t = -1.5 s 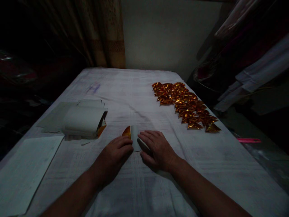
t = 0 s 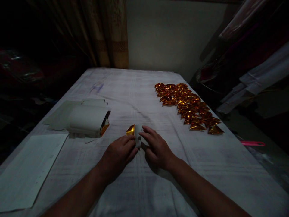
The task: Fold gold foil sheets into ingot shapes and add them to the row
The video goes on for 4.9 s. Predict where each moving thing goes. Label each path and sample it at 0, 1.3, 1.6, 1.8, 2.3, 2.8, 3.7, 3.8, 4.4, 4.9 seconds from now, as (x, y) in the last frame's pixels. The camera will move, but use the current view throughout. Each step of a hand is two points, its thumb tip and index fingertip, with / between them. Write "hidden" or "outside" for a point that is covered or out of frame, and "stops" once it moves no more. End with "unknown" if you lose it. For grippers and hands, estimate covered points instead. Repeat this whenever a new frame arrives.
left hand: (136, 148)/(138, 146) (134, 147)/(133, 149) (135, 148)/(134, 150) (135, 148)/(133, 150) (134, 148)/(132, 149) (134, 148)/(132, 149) (134, 149)/(138, 145) (133, 148)/(137, 145) (136, 153)/(142, 149) (137, 154)/(145, 146)
right hand: (146, 145)/(138, 133) (138, 144)/(140, 146) (138, 144)/(140, 146) (137, 144)/(140, 145) (141, 142)/(142, 141) (142, 141)/(142, 140) (150, 140)/(143, 136) (147, 140)/(143, 140) (146, 146)/(144, 146) (144, 143)/(145, 144)

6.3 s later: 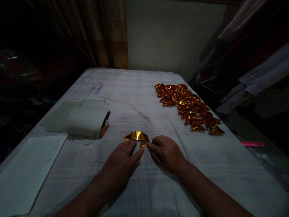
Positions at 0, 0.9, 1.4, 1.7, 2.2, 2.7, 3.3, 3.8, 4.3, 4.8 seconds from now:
left hand: (136, 159)/(145, 150) (126, 148)/(129, 141) (126, 144)/(131, 140) (128, 143)/(132, 142) (131, 147)/(131, 142) (132, 147)/(132, 143) (132, 150)/(133, 144) (131, 148)/(132, 143) (132, 151)/(132, 145) (132, 146)/(133, 142)
right hand: (151, 149)/(146, 146) (146, 149)/(141, 147) (147, 148)/(140, 142) (148, 147)/(141, 141) (145, 150)/(141, 140) (148, 147)/(143, 141) (147, 148)/(140, 142) (144, 144)/(144, 145) (144, 141)/(144, 143) (145, 142)/(142, 141)

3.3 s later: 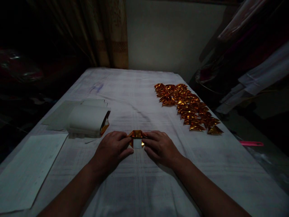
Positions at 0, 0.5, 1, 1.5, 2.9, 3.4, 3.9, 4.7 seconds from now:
left hand: (132, 148)/(132, 143) (131, 146)/(132, 142) (132, 150)/(132, 144) (132, 145)/(132, 141) (132, 144)/(133, 143) (131, 143)/(131, 143) (130, 138)/(127, 142) (127, 139)/(135, 133)
right hand: (146, 147)/(140, 141) (144, 143)/(143, 144) (144, 140)/(144, 142) (144, 141)/(142, 140) (144, 144)/(140, 142) (146, 143)/(144, 143) (146, 138)/(147, 141) (147, 136)/(143, 130)

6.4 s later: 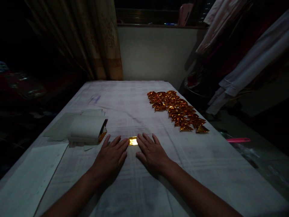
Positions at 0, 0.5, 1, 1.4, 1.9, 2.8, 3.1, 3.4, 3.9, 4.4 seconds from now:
gold foil sheet folded into an ingot: (133, 141) (135, 140) (139, 146) (138, 147) (140, 146) (141, 144) (140, 142) (139, 141) (140, 141) (139, 139)
left hand: (126, 150)/(130, 142) (125, 143)/(126, 145) (133, 147)/(134, 144) (139, 164)/(139, 149) (137, 165)/(140, 152) (135, 148)/(133, 147) (133, 142)/(135, 142) (133, 140)/(134, 140) (134, 142)/(135, 138) (131, 141)/(132, 140)
right hand: (134, 153)/(134, 138) (140, 147)/(136, 139) (146, 141)/(144, 140) (140, 157)/(139, 143) (145, 159)/(141, 145) (148, 145)/(147, 141) (148, 142)/(147, 143) (146, 141)/(143, 142) (147, 142)/(141, 137) (149, 140)/(142, 135)

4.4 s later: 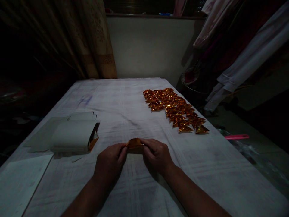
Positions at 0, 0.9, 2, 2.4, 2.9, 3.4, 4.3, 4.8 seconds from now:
gold foil sheet folded into an ingot: (135, 145) (134, 146) (136, 148) (134, 148) (134, 149) (135, 149) (134, 144) (132, 150)
left hand: (126, 148)/(127, 147) (125, 146)/(126, 152) (127, 148)/(125, 157) (126, 147)/(124, 156) (126, 147)/(126, 156) (128, 149)/(127, 158) (124, 150)/(128, 149) (119, 150)/(123, 147)
right hand: (145, 146)/(137, 140) (143, 145)/(137, 144) (144, 145)/(139, 146) (143, 144)/(140, 148) (143, 145)/(141, 150) (142, 146)/(141, 152) (145, 147)/(139, 143) (141, 155)/(138, 138)

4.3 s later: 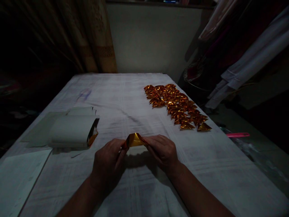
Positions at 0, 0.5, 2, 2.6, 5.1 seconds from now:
gold foil sheet folded into an ingot: (135, 140) (132, 147) (137, 143) (195, 133) (194, 133)
right hand: (146, 144)/(140, 139) (141, 152)/(139, 135) (146, 141)/(144, 143) (207, 136)/(200, 132) (186, 138)/(179, 133)

